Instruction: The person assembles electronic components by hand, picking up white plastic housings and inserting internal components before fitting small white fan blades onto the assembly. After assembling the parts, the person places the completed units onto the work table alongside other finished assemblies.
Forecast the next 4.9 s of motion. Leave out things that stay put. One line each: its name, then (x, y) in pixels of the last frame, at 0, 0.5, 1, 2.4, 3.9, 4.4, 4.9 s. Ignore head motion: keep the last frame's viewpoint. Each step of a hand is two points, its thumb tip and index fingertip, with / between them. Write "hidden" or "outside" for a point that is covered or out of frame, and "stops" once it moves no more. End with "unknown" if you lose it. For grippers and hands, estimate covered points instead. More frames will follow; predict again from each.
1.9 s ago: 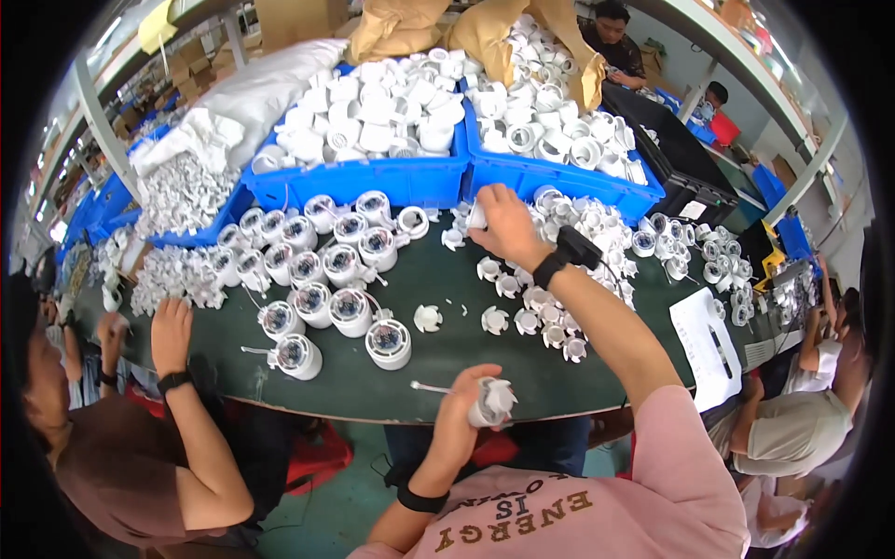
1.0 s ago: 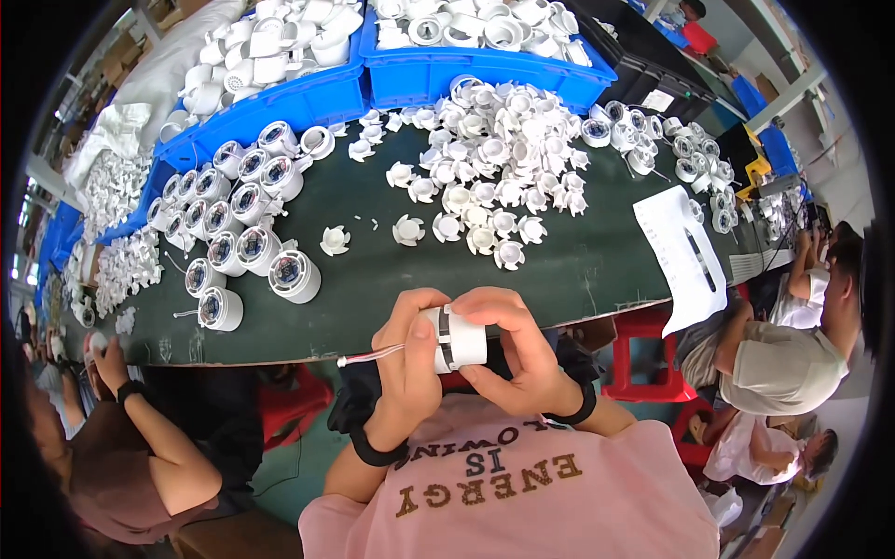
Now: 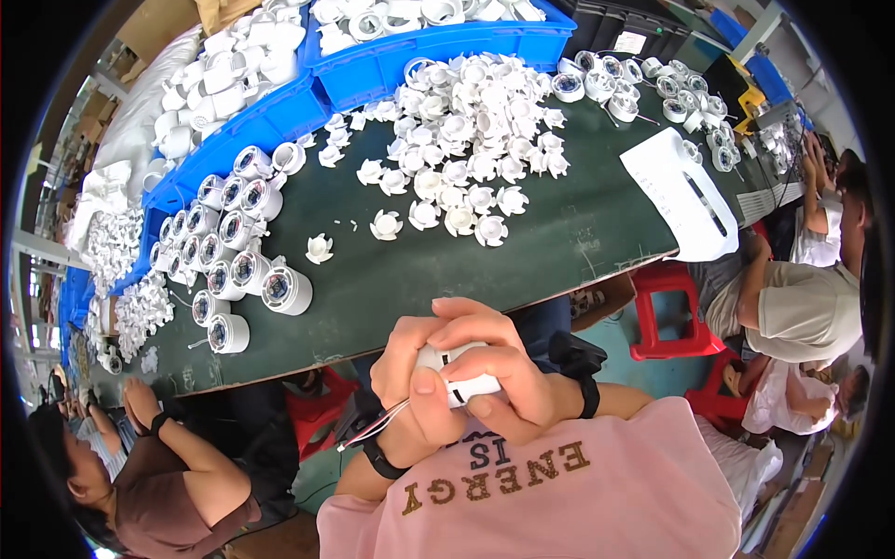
white round module with wire: (431, 375) (414, 325) (533, 257) (501, 299) (308, 317) (311, 309) (312, 308)
white cylindrical sleeve: (473, 375) (435, 329) (522, 239) hidden hidden hidden hidden
white outer housing with bracket: hidden hidden hidden (463, 300) (304, 317) (321, 309) (322, 308)
left hand: (433, 368)/(441, 325) (397, 316)/(423, 283) (376, 200)/(357, 148) (419, 280)/(439, 261) (295, 315)/(288, 305) (302, 306)/(295, 295) (303, 314)/(292, 298)
right hand: (472, 404)/(451, 372) (439, 363)/(417, 269) (512, 271)/(534, 211) (478, 352)/(490, 258) unknown

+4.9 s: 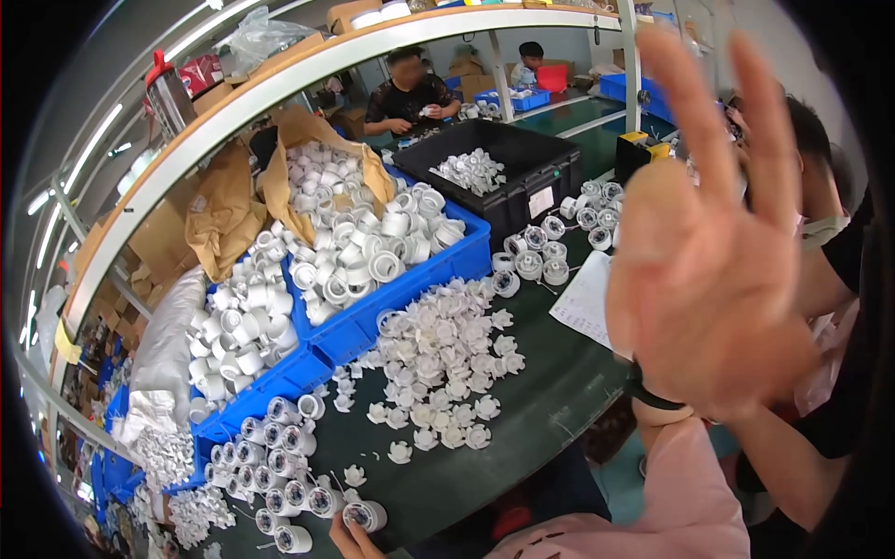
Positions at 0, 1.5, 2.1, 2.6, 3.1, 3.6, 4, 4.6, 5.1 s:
white round module with wire: hidden (519, 350) (529, 369) (532, 368) (535, 368) (534, 372) (528, 371) (413, 507) (423, 526)
white pronged plastic cap: hidden hidden (494, 398) (494, 398) (494, 398) (494, 398) (493, 390) (402, 524) (430, 529)
white cylindrical sleeve: (390, 323) (390, 323) (390, 323) (390, 323) (390, 323) (390, 323) (390, 323) (390, 323) (390, 380)
left hand: (352, 522)/(341, 511) (437, 509)/(432, 498) (499, 460)/(485, 435) (523, 414)/(506, 386) (460, 490)/(439, 470) (458, 490)/(438, 474) (458, 490)/(438, 471) (385, 513)/(404, 490) (401, 519)/(421, 502)
right hand: (813, 349)/(719, 57) (528, 356)/(522, 330) (528, 386)/(520, 356) (530, 386)/(522, 355) (541, 375)/(535, 348) (540, 381)/(536, 352) (533, 380)/(524, 355) (385, 378)/(378, 362) (387, 316)/(388, 313)

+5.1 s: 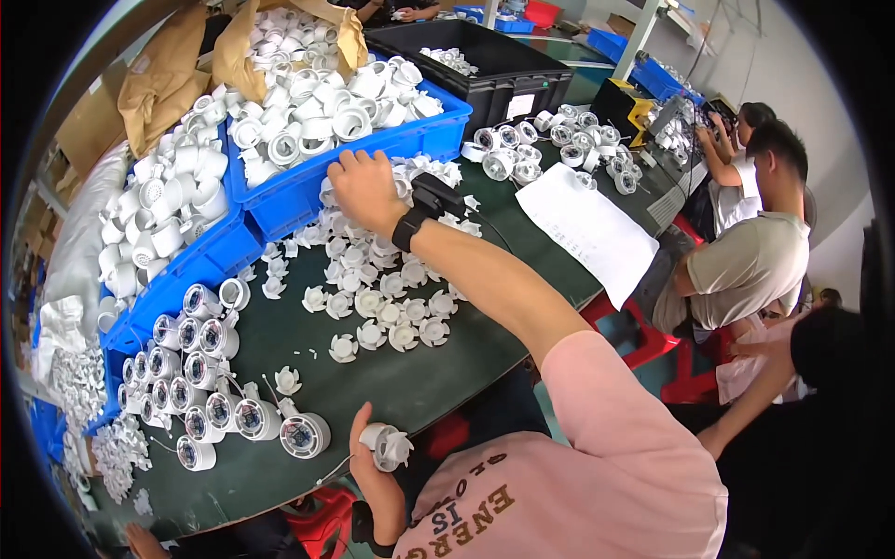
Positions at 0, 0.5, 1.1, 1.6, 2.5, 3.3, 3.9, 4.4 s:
white round module with wire: (379, 444) (381, 445) (406, 440) (412, 419) (426, 433) (371, 409) (422, 403) (429, 394)
white pronged plastic cap: (396, 449) (394, 441) (415, 441) (425, 411) (440, 426) hidden hidden hidden
white cylindrical sleeve: (338, 255) (344, 339) (416, 421) (432, 408) (449, 417) (389, 393) (402, 395) (410, 391)
white outer housing with bracket: hidden hidden hidden hidden hidden hidden (138, 254) (131, 229)
left hand: (354, 436)/(371, 413) (354, 435)/(363, 410) (385, 424)/(394, 409) (397, 404)/(403, 399) (422, 423)/(417, 404) (379, 389)/(355, 372) (146, 264)/(120, 254) (149, 227)/(126, 229)
right hand: (340, 183)/(343, 180) (348, 347)/(337, 319) (437, 440)/(398, 406) (443, 430)/(420, 384) (456, 438)/(425, 394) (411, 412)/(391, 352) (399, 424)/(401, 361) (411, 414)/(410, 361)

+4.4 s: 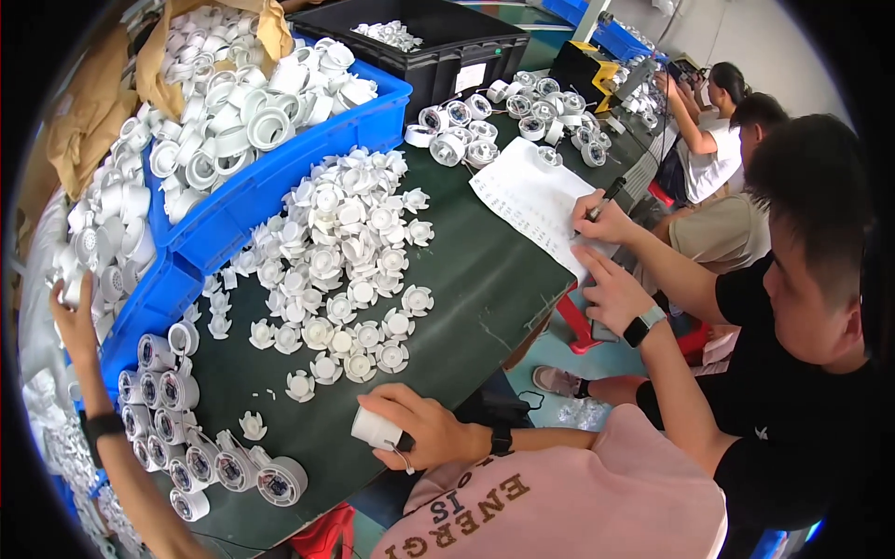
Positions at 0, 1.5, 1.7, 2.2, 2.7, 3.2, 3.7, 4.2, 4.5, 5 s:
white round module with wire: (275, 484) (275, 484) (275, 484) (262, 496) (217, 473) (201, 436) stops
white outer housing with bracket: (282, 481) (282, 481) (282, 481) (265, 492) (226, 471) (209, 433) stops
white round module with wire: (394, 433) (392, 493) (381, 480) (280, 522) (233, 508) (216, 503) stops
white outer housing with bracket: (73, 288) (378, 499) (364, 486) (276, 524) (240, 504) (220, 498) stops
white round module with wire: hidden hidden hidden hidden hidden (450, 139) (424, 219) (450, 245) stops
left hand: (87, 282)/(69, 288) (337, 500)/(366, 471) (351, 505)/(320, 468) (265, 526)/(257, 515) (248, 486)/(212, 480) (256, 453)/(226, 434) (354, 437)/(332, 418) (341, 436)/(322, 423) stops
right hand: (380, 448)/(368, 397) (416, 518)/(369, 471) (398, 507)/(361, 459) (287, 489)/(247, 461) (329, 469)/(300, 449) (437, 138)/(455, 122) (427, 229)/(423, 203) (459, 250)/(446, 222) (455, 259)/(444, 229) (450, 264)/(432, 237)

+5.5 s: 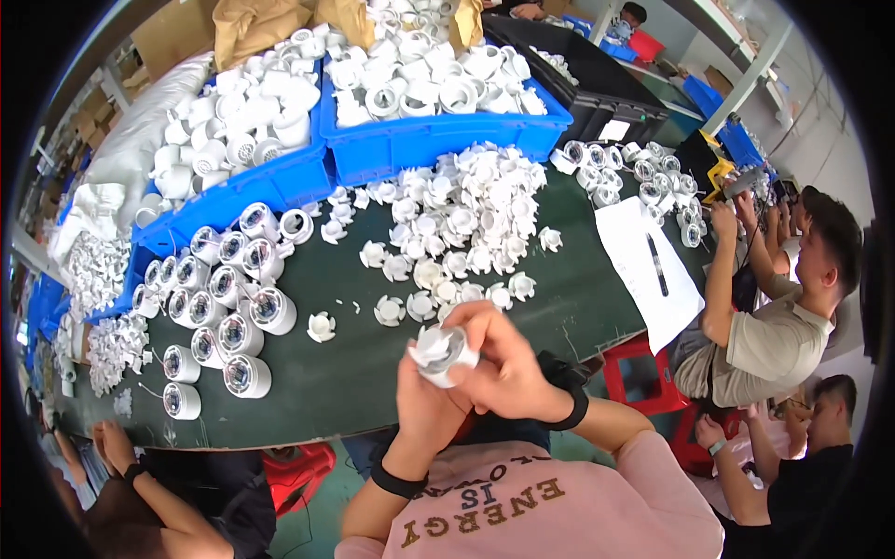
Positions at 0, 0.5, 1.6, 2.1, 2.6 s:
white round module with wire: (450, 359) (420, 393) (415, 420) (437, 448) (448, 459)
white pronged plastic cap: (432, 345) (442, 391) (426, 420) hidden hidden
white cylindrical sleeve: hidden (473, 96) (446, 419) (474, 452) (485, 456)
left hand: (400, 342)/(460, 333) (418, 384)/(437, 368) (408, 402)/(424, 387) (438, 439)/(445, 408) (442, 455)/(458, 426)
right hand: (458, 367)/(478, 343) (477, 117)/(471, 108) (444, 446)/(446, 390) (464, 473)/(447, 428) (474, 476)/(472, 439)

